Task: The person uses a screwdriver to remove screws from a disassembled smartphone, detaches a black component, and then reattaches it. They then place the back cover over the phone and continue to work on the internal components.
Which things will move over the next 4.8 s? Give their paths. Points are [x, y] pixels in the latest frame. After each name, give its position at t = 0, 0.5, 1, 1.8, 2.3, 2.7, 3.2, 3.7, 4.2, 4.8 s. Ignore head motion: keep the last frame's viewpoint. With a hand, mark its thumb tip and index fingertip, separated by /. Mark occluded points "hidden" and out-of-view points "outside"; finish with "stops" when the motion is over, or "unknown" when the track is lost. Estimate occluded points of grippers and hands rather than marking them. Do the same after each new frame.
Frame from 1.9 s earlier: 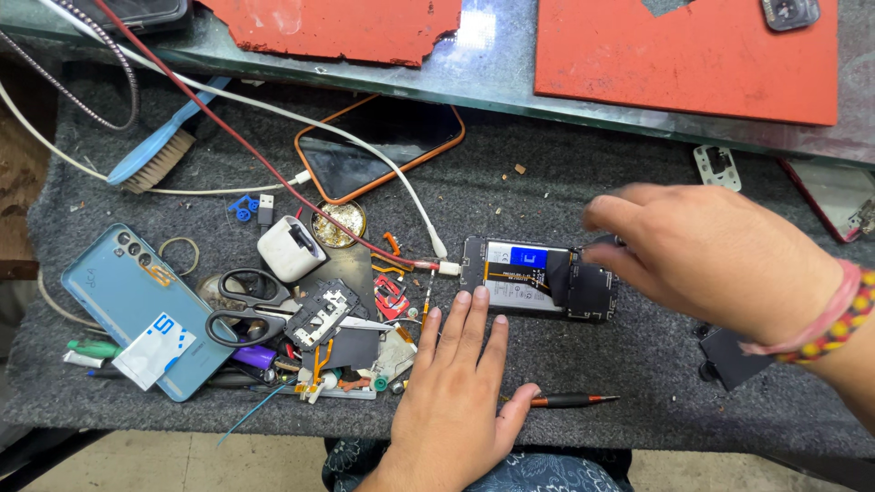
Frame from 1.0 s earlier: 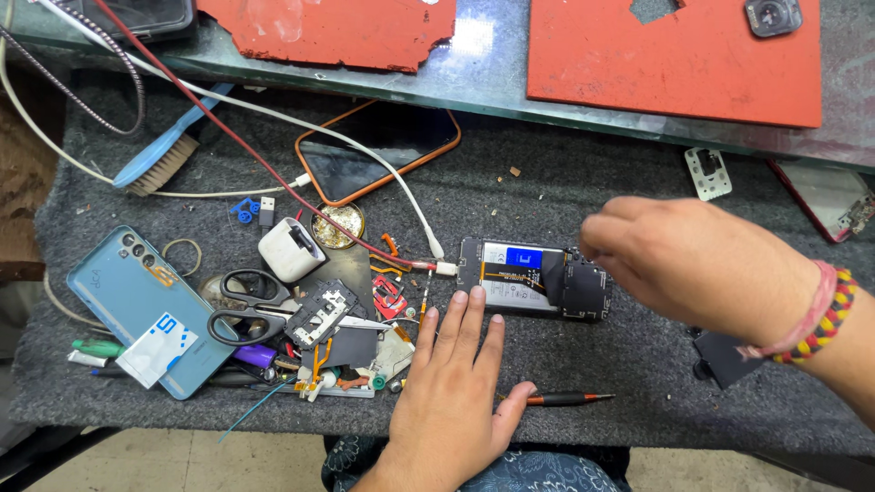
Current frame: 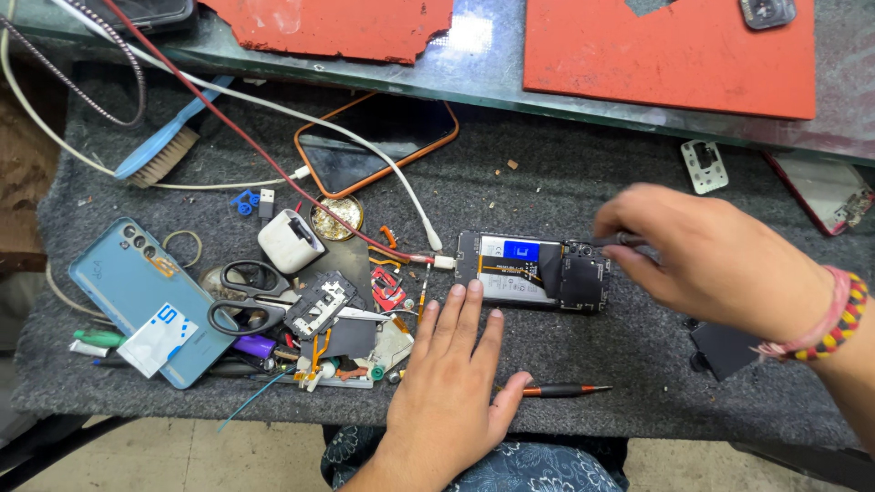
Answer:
silver screwdriver with pink cap: [622, 239] [679, 259] [600, 323] [596, 311] [603, 299] [493, 383] [463, 355] [433, 326] [414, 397] [392, 377]
black plastic board cover with silver patch: [320, 305] [320, 305] [320, 305] [320, 305] [304, 284] [293, 269] [286, 276] stops
black-handled scissors: [262, 299] [262, 299] [262, 299] [262, 299] [236, 269] [234, 257] [230, 265] stops
dark grey metal sheet: [351, 338] [351, 338] [351, 338] [351, 338] [342, 315] [317, 304] [306, 316] stops
white earbud case: [290, 242] [290, 242] [290, 242] [290, 242] [290, 242] [275, 220] stops
small silver shield plate: [392, 347] [392, 347] [392, 347] [392, 347] [392, 347] [392, 347] [402, 281] [402, 260] stops
red-pink plastic camera frame: [388, 288] [388, 288] [388, 288] [388, 288] [388, 288] [388, 288] [394, 247] [380, 235] stops
left hand: [525, 380]/[494, 313] [470, 388]/[474, 370] [475, 397]/[481, 383] [518, 405]/[510, 379] [366, 347]/[327, 284] [332, 332]/[309, 285] [274, 329]/[275, 316] [270, 336]/[269, 325] [274, 336]/[272, 325] [246, 355]/[247, 344]
right hand: [608, 258]/[606, 227] [666, 274]/[666, 225] [597, 331]/[577, 299] [582, 321]/[573, 277] [589, 305]/[584, 266] [497, 385]/[460, 350] [427, 309]/[417, 266] [432, 329]/[403, 303] [418, 385]/[371, 373] [400, 368]/[355, 348]

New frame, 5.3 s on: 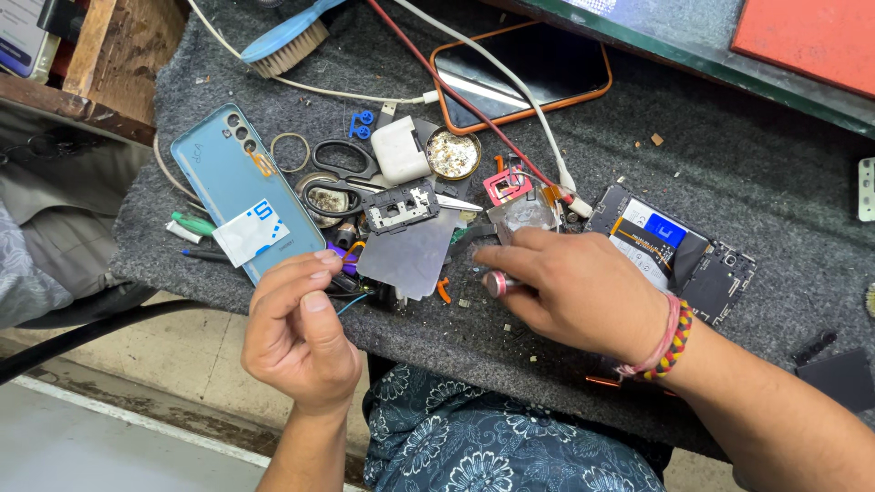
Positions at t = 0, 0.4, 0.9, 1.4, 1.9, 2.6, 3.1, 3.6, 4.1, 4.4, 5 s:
silver screwdriver with pink cap: [499, 284] [532, 312] [574, 305] [667, 325] [666, 348] [718, 297] [663, 361] [695, 279] [686, 280] [691, 277] [864, 294]
opened smartphone with exposed battery: [666, 253] [666, 253] [666, 253] [666, 253] [666, 253] [666, 253] [666, 253] [656, 247] [647, 250] [646, 247] [675, 255]
left hand: [315, 289]/[322, 274] [325, 286]/[330, 276] [330, 283]/[333, 272] [349, 279]/[349, 271] [363, 276]/[362, 266] [364, 276]/[364, 265] [363, 275]/[362, 264] [361, 270]/[361, 260] [342, 259]/[341, 245] [261, 134]/[251, 118] [266, 128]/[257, 126]
right hand: [498, 295]/[478, 262] [535, 322]/[508, 291] [559, 310]/[552, 283] [659, 340]/[653, 313] [655, 361]/[637, 353] [681, 310]/[659, 305] [645, 367]/[628, 325] [661, 311]/[687, 241] [661, 307]/[679, 240] [667, 301]/[684, 237] [799, 272]/[833, 246]

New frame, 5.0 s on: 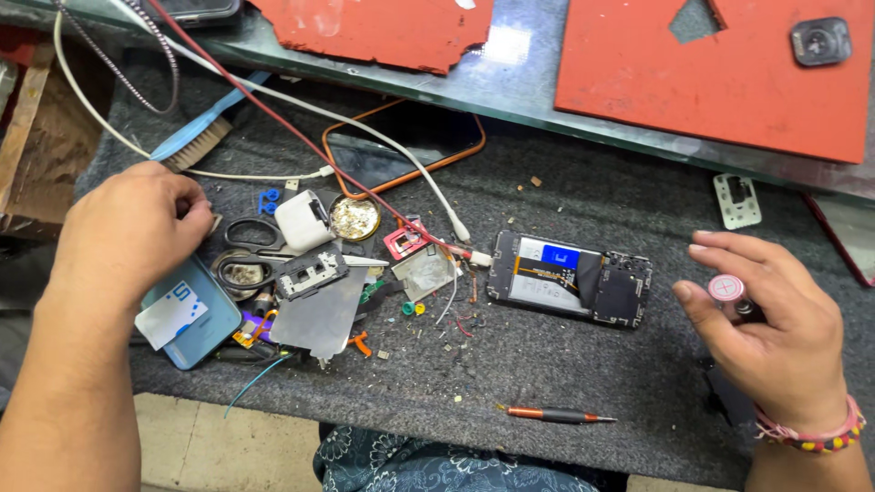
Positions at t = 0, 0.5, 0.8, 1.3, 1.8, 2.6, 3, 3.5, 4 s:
silver screwdriver with pink cap: [734, 298] [692, 346] [676, 371] [668, 382] [670, 383] [663, 381] [699, 364] [691, 318] [691, 324]
left hand: [202, 208]/[195, 207] [515, 371]/[514, 361] [544, 378]/[544, 368] [543, 380]/[543, 368] [543, 380]/[541, 366] [547, 383]/[547, 364] [550, 383]/[552, 327] [547, 381]/[541, 310] [547, 382]/[541, 311]
right hand: [683, 284]/[703, 258] [728, 352]/[695, 334] [693, 384]/[684, 362] [682, 395]/[675, 371] [683, 397]/[676, 372] [670, 398]/[669, 370] [686, 374]/[701, 339] [654, 320]/[668, 304] [648, 326]/[663, 310]

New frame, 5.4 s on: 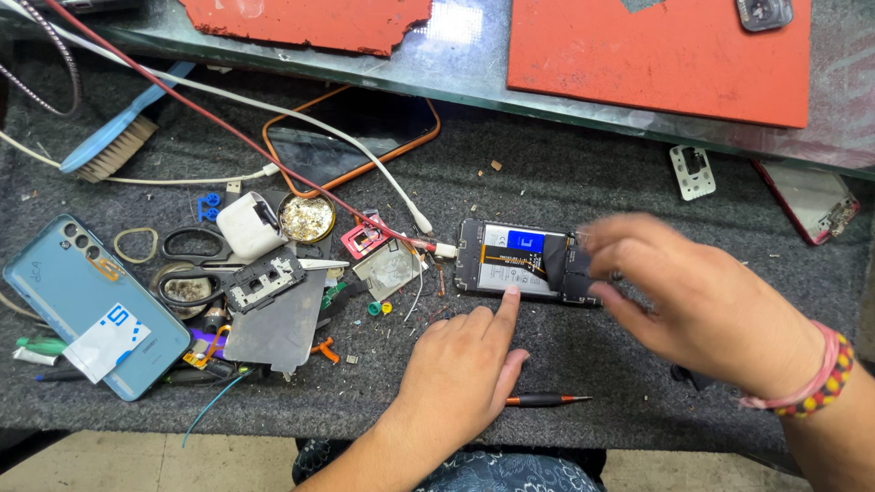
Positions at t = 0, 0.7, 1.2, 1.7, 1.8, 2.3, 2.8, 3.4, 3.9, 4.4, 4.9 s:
silver screwdriver with pink cap: [612, 276] [625, 278] [637, 263] [624, 269] [624, 269] [585, 348] [570, 360] [601, 383] stops
blue phone back cover: [96, 307] [96, 307] [96, 307] [96, 307] [96, 307] [96, 307] [96, 307] [98, 301] [480, 302] [578, 302] [570, 243]
white and blue label card: [105, 343] [105, 343] [105, 343] [105, 343] [105, 343] [105, 343] [105, 343] [89, 328] [195, 315] [332, 299] [517, 276]
left hand: [522, 364]/[511, 291] [522, 362]/[511, 290] [523, 358]/[519, 296] [525, 360]/[523, 312] [525, 361]/[525, 316] [458, 360]/[464, 327] [285, 325]/[238, 284] [166, 351]/outside [385, 409]/[447, 380] [460, 320]/[509, 291] [467, 256]/[510, 222]
right hand: [591, 298]/[602, 264] [611, 304]/[611, 261] [623, 283]/[625, 227] [596, 312]/[604, 238] [600, 307]/[605, 241] [572, 360]/[550, 326] [559, 382]/[554, 343] [573, 339]/[573, 314] [579, 325]/[580, 263] [631, 302]/[631, 281] [652, 251]/[669, 243]

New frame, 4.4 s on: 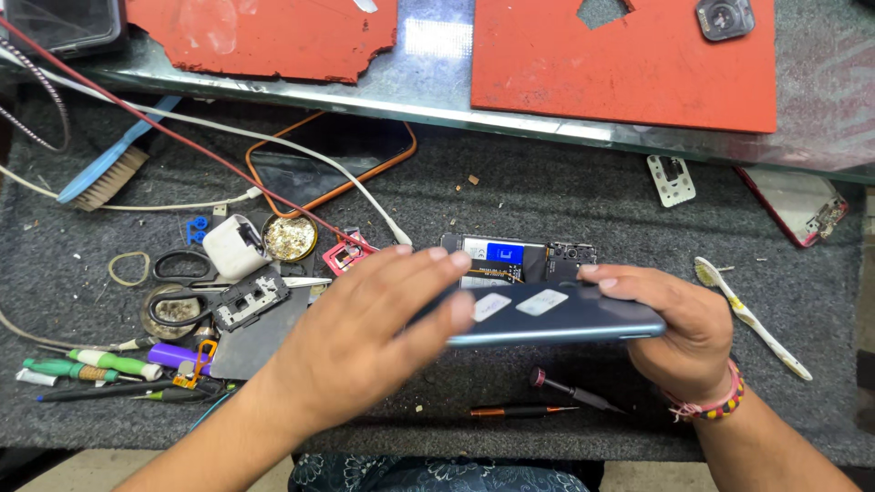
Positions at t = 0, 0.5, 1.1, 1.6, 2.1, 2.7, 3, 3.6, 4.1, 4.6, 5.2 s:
blue phone back cover: [547, 313] [545, 251] [556, 243] [546, 210] [541, 200] stops
white and blue label card: [299, 318] [465, 294] stops
left hand: [429, 334]/[469, 306] [443, 268]/[482, 234] [477, 242]/[500, 209] [475, 213]/[467, 171] [463, 209]/[467, 165] [468, 213]/[476, 180] [524, 259]/[555, 227] [547, 295]/[547, 248] [562, 329]/[543, 252] [555, 318]/[549, 255] [551, 316]/[546, 253]
right hand: [609, 309]/[606, 288] [631, 256]/[647, 248] [585, 283]/[582, 261] [578, 278]/[576, 242] [573, 249]/[576, 224] [567, 245]/[572, 238] [565, 257]/[568, 244] [576, 254]/[578, 243] [579, 319]/[585, 308] [574, 330]/[585, 272] [561, 318]/[562, 256]

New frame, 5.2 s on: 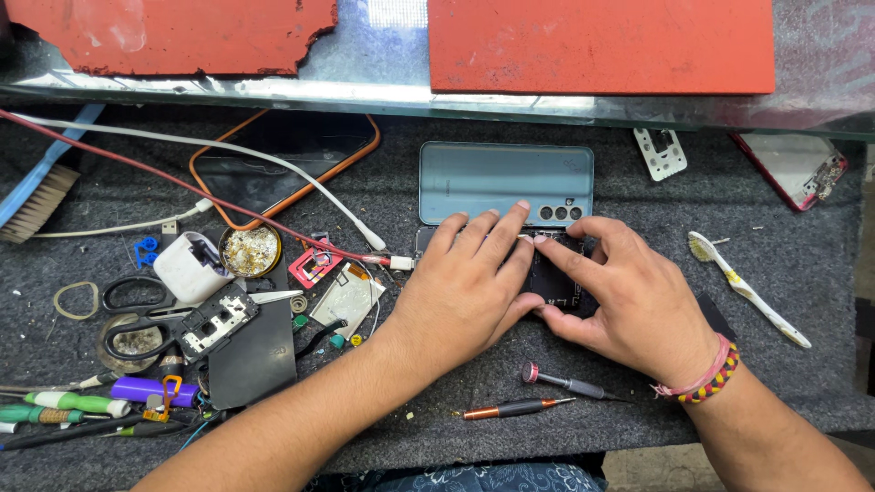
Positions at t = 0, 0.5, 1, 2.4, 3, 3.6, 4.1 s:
silver screwdriver with pink cap: [576, 385] [576, 385] [556, 379] [616, 284] [610, 287] [605, 291] [698, 262]
right hand: [545, 310]/[541, 245] [559, 312]/[570, 255] [572, 410]/[569, 369] [573, 275]/[592, 275] [566, 276]/[589, 278] [564, 276]/[585, 277] [659, 229]/[669, 226]

